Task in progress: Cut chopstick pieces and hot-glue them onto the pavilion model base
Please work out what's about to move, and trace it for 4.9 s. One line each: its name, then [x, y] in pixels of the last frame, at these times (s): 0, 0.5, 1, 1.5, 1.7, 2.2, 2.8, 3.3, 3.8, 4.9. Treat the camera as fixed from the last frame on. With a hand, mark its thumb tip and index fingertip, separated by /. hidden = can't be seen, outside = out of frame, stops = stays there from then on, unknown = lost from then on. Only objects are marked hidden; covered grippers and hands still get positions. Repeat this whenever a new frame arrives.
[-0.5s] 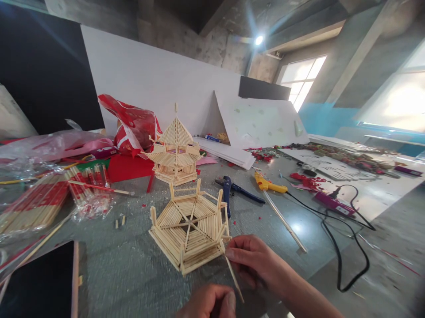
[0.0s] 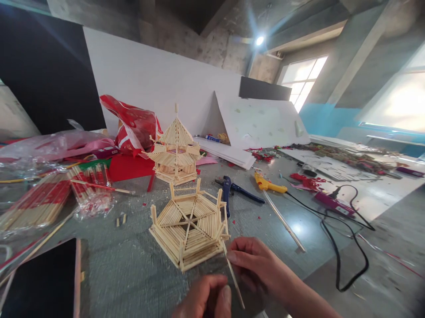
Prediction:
blue cutting pliers: [232, 189] [232, 189] [232, 189] [232, 189] [232, 189] [238, 191] [304, 245] outside outside hidden
thin wooden chopstick: [233, 275] [238, 305] [252, 310] [237, 299] [226, 298] [204, 295] [193, 293] [210, 310] [248, 299] [254, 262]
right hand: [226, 254]/[230, 265] [238, 291]/[237, 304] [259, 315]/outside [264, 208]/[262, 210] [236, 196]/[245, 196] [229, 194]/[235, 195] [307, 252]/[286, 249] outside outside unknown

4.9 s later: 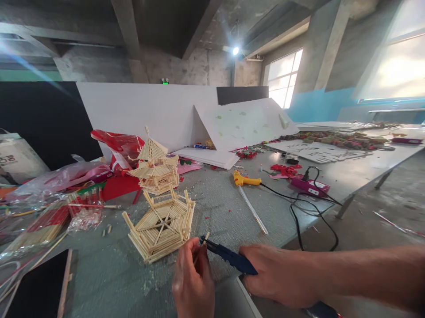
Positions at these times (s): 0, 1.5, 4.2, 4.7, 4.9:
blue cutting pliers: hidden [234, 201] [209, 175] stops
thin wooden chopstick: [204, 243] [204, 207] hidden hidden hidden
left hand: [203, 249]/[197, 242] [212, 224]/[211, 215] [190, 172]/[188, 168] [196, 170]/[194, 167] [188, 162]/[184, 160]

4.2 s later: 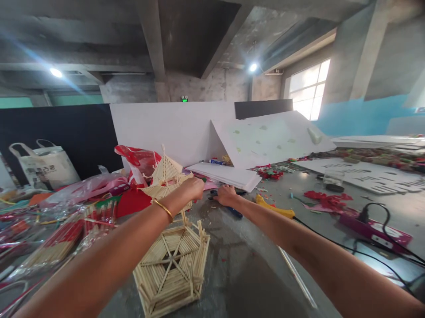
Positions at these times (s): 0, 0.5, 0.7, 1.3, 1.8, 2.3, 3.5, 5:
short cut chopstick piece: hidden hidden hidden [215, 279] [188, 298] [189, 290] [190, 293] [191, 290]
left hand: [203, 197]/[201, 191] [210, 194]/[208, 189] [202, 186]/[198, 182] outside [186, 304]/[188, 299] [180, 303]/[187, 290] [182, 307]/[186, 294] [184, 304]/[187, 288]
right hand: [215, 199]/[217, 194] [209, 208]/[210, 205] [206, 208]/[207, 206] [218, 278]/[230, 293] [190, 301]/[199, 313] [191, 297]/[196, 308] [195, 295]/[198, 308] [199, 314]/[189, 302]

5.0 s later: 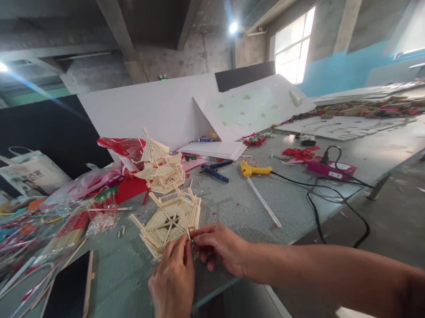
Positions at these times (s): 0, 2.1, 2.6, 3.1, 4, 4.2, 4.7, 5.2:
yellow hot glue gun: [252, 170] [249, 170] [251, 170] [253, 171] [252, 212] [256, 229] [264, 266] [259, 265]
short cut chopstick piece: [189, 234] hidden hidden hidden hidden hidden [198, 259] [198, 258]
right hand: [196, 246]/[187, 241] [254, 176]/[251, 170] unknown

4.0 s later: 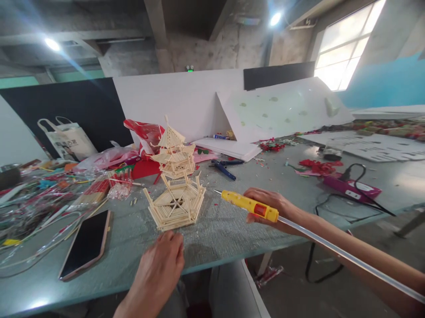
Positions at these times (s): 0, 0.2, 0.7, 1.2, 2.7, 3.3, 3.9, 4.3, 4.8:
yellow hot glue gun: [251, 206] [252, 220] [252, 249] [248, 247] [244, 238] [219, 226] [217, 225] [218, 225] [246, 186]
short cut chopstick piece: hidden hidden [195, 233] [195, 232] [194, 231] [156, 243] [158, 241] [159, 241] [177, 220]
left hand: [175, 251]/[182, 255] [191, 244]/[189, 249] [193, 234]/[193, 238] [194, 235]/[192, 238] [193, 234]/[188, 237] [160, 245]/[152, 247] [161, 242]/[154, 246] [162, 241]/[155, 246] [178, 222]/[171, 227]
right hand: [246, 221]/[244, 208] [249, 238]/[243, 219] [246, 263]/[254, 250] [242, 260]/[248, 248] [240, 251]/[245, 237] [218, 239]/[224, 230] [217, 236]/[223, 230] [218, 237]/[224, 230] [253, 192]/[251, 190]

